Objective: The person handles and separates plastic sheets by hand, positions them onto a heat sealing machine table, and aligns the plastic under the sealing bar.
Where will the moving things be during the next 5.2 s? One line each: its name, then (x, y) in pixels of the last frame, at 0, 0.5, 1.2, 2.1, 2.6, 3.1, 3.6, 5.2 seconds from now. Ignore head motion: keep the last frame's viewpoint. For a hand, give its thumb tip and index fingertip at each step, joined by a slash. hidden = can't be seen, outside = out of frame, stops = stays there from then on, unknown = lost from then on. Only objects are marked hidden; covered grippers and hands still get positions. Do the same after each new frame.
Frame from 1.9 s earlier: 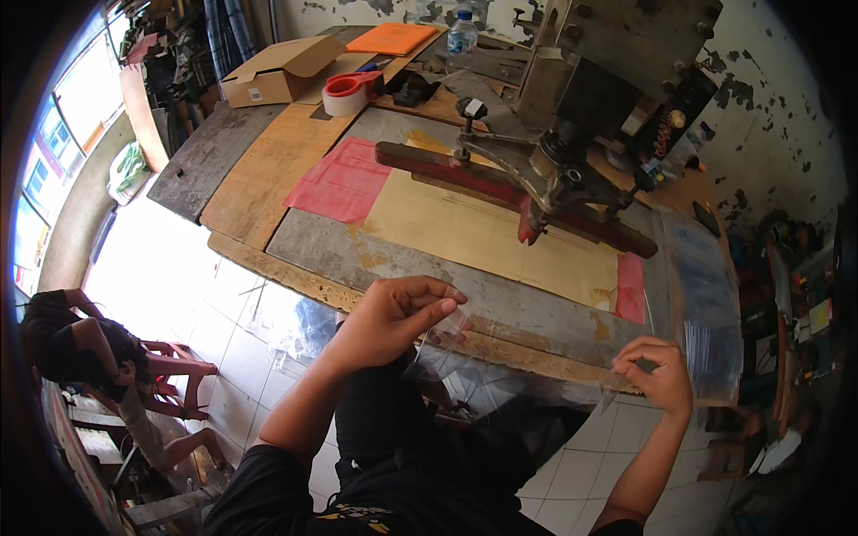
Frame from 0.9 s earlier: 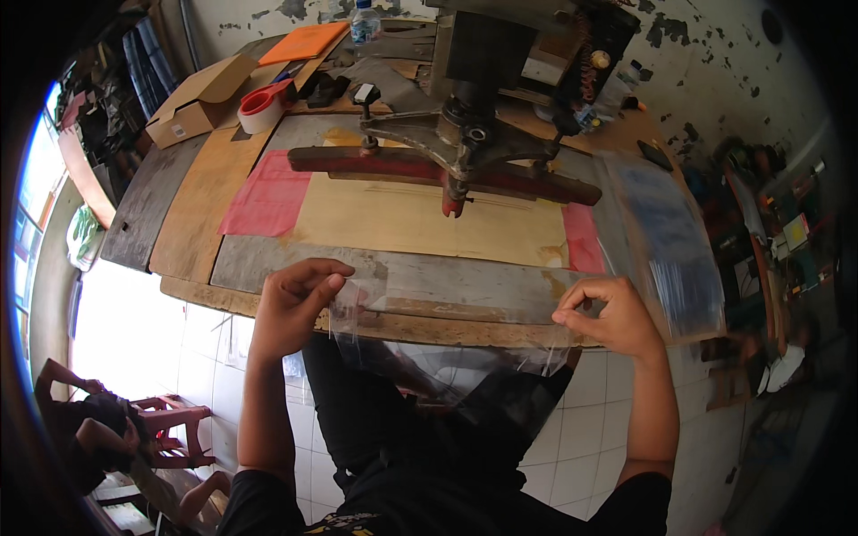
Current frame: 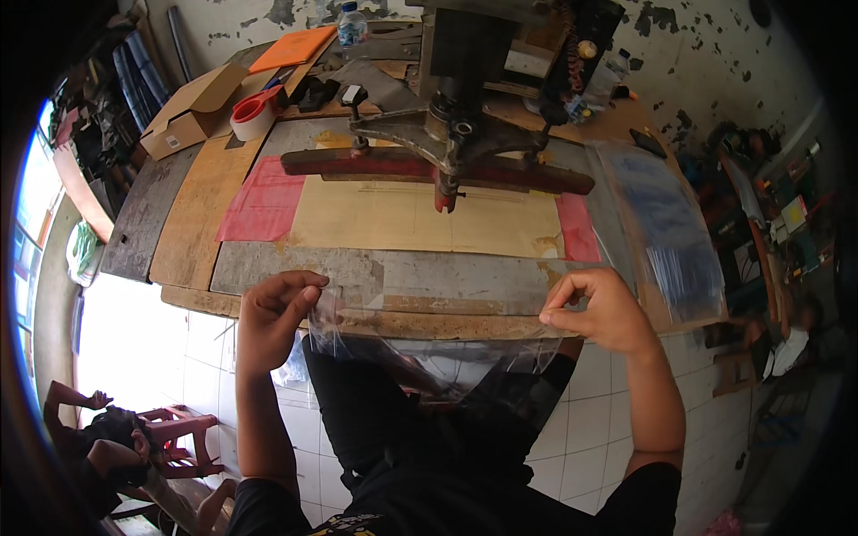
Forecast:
clear plastic sheet: (433, 343) (422, 351) (428, 343) (432, 339) (436, 338) (438, 336) (437, 335) (450, 297)
left hand: (313, 291)/(321, 281) (305, 291)/(313, 281) (303, 290)/(309, 278) (309, 300)/(315, 291) (306, 298)/(312, 289) (307, 295)/(313, 286) (306, 295)/(314, 285) (344, 242)/(360, 214)
right hand: (545, 316)/(555, 314) (535, 340)/(533, 337) (536, 310)/(544, 310) (545, 304)/(556, 303) (552, 303)/(579, 296) (554, 302)/(567, 293) (553, 296)/(564, 290) (539, 244)/(522, 220)

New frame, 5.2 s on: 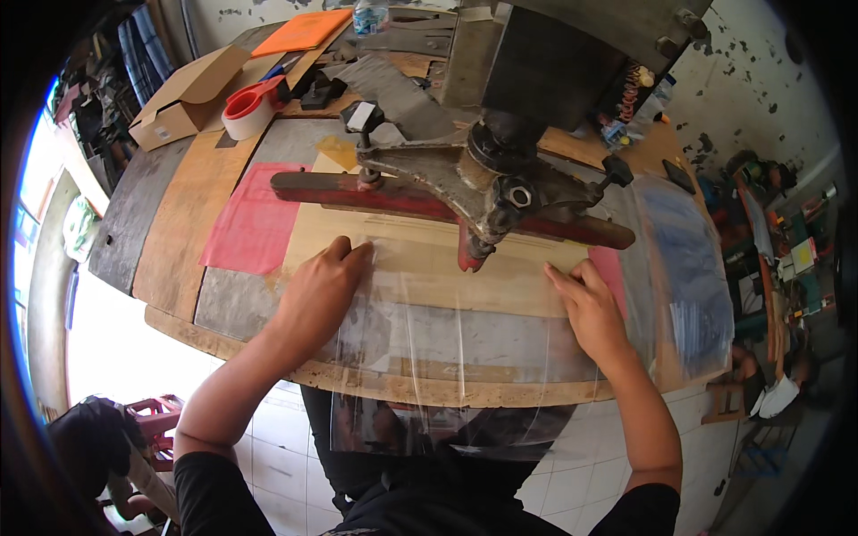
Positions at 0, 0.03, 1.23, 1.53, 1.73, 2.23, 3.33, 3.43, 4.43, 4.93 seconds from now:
left hand: (344, 279)/(363, 247) (345, 276)/(364, 245) (365, 266)/(372, 239) (357, 271)/(368, 237) (361, 267)/(371, 236) (369, 260)/(368, 238) (371, 253)/(369, 242) (370, 258)/(368, 247) (306, 375)/(268, 346) unknown
right hand: (561, 294)/(547, 267) (562, 291)/(547, 265) (569, 276)/(560, 257) (568, 274)/(560, 258) (570, 277)/(560, 256) (568, 275)/(560, 255) (570, 268)/(562, 253) (571, 274)/(564, 258) (622, 395)/(648, 371) (620, 396)/(646, 373)

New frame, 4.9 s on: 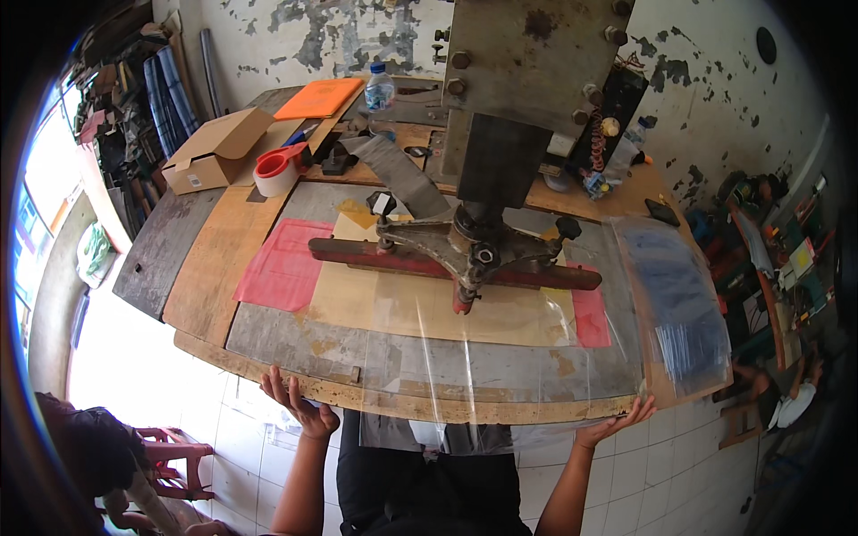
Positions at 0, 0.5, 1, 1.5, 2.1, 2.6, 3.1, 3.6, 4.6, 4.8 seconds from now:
clear plastic sheet: (460, 364) (460, 364) (460, 364) (460, 364) (460, 364) (460, 364) (460, 364) (464, 367) (465, 380) (471, 385)

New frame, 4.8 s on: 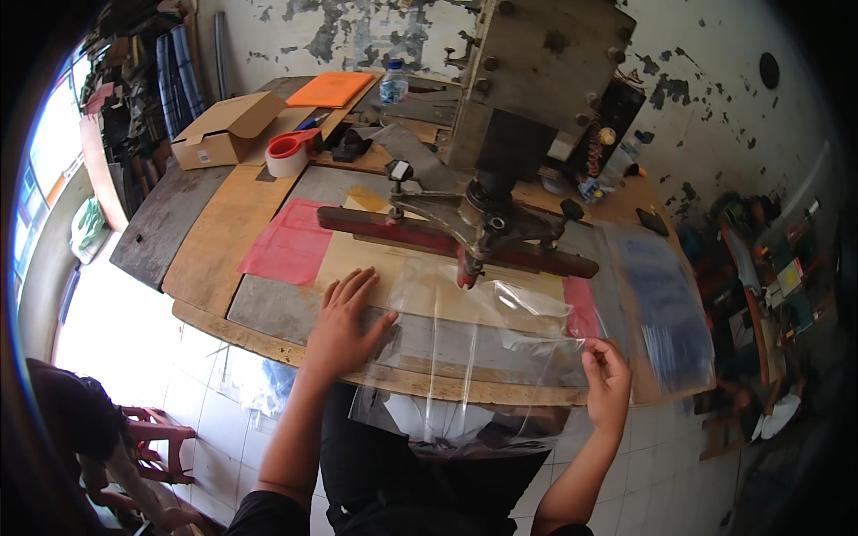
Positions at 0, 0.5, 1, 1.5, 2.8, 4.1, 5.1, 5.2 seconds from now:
clear plastic sheet: (469, 364) (497, 384) (463, 376) (453, 372) (453, 373) (453, 370) (440, 373) (421, 371)
left hand: (391, 317)/(378, 278) (408, 350)/(396, 301) (372, 318)/(378, 320) (358, 307)/(359, 315) (357, 313)/(355, 320) (361, 318)/(350, 270) (436, 416)/(435, 407) (479, 440)/(474, 421)
right hand: (586, 354)/(584, 346) (613, 380)/(610, 375) (584, 354)/(581, 345) (568, 348)/(569, 336) (570, 350)/(568, 340) (573, 349)/(571, 339) (559, 367)/(559, 356) (545, 378)/(546, 366)

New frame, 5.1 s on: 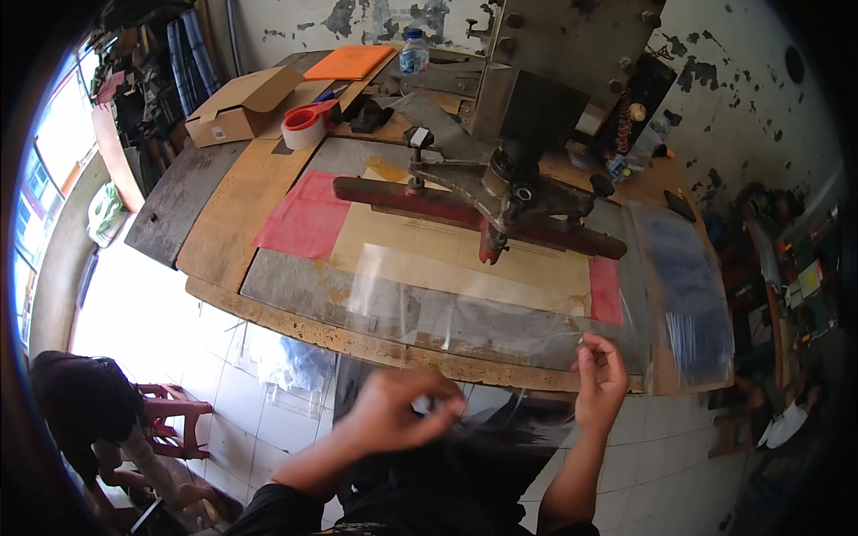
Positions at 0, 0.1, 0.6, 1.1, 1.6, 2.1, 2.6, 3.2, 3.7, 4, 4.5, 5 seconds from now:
clear plastic sheet: (459, 351) (440, 349) (411, 359) (362, 370) (333, 345) (391, 399) (443, 405) (441, 426) (474, 400) (482, 395) (478, 409) (476, 384)
left hand: (452, 397)/(452, 388) (494, 425)/(491, 404) (484, 414)/(476, 374) (459, 426)/(447, 416) (372, 407)/(340, 389) (280, 336)/(266, 337) (373, 357)/(367, 354) (473, 384)/(461, 372) (434, 401)/(401, 384) (390, 363)/(382, 356) (398, 395)/(393, 392) (395, 338)/(393, 333)
right hand: (581, 352)/(582, 341) (566, 363)/(568, 350) (535, 387)/(539, 374) (506, 417)/(492, 395) (427, 423)/(400, 417) (536, 416)/(531, 420) (556, 417)/(568, 407) (474, 389)/(490, 361) (539, 354)/(555, 343) (575, 343)/(584, 338) (551, 337)/(555, 339) (587, 329)/(585, 326)

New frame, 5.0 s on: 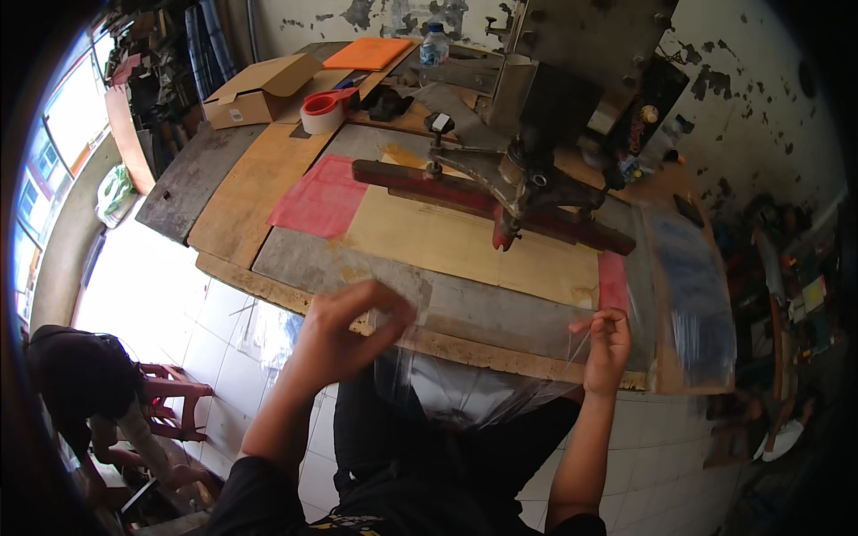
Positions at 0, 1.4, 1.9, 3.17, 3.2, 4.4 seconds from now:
clear plastic sheet: (483, 368) (479, 345) stops
left hand: (404, 318)/(402, 312) (406, 266)/(422, 269) (403, 265)/(412, 270) (393, 256)/(403, 265) stops
right hand: (593, 320)/(591, 318) (588, 313)/(586, 311) (588, 314)/(586, 310) (584, 318)/(575, 317) (583, 318)/(578, 313) (572, 340)/(575, 337)

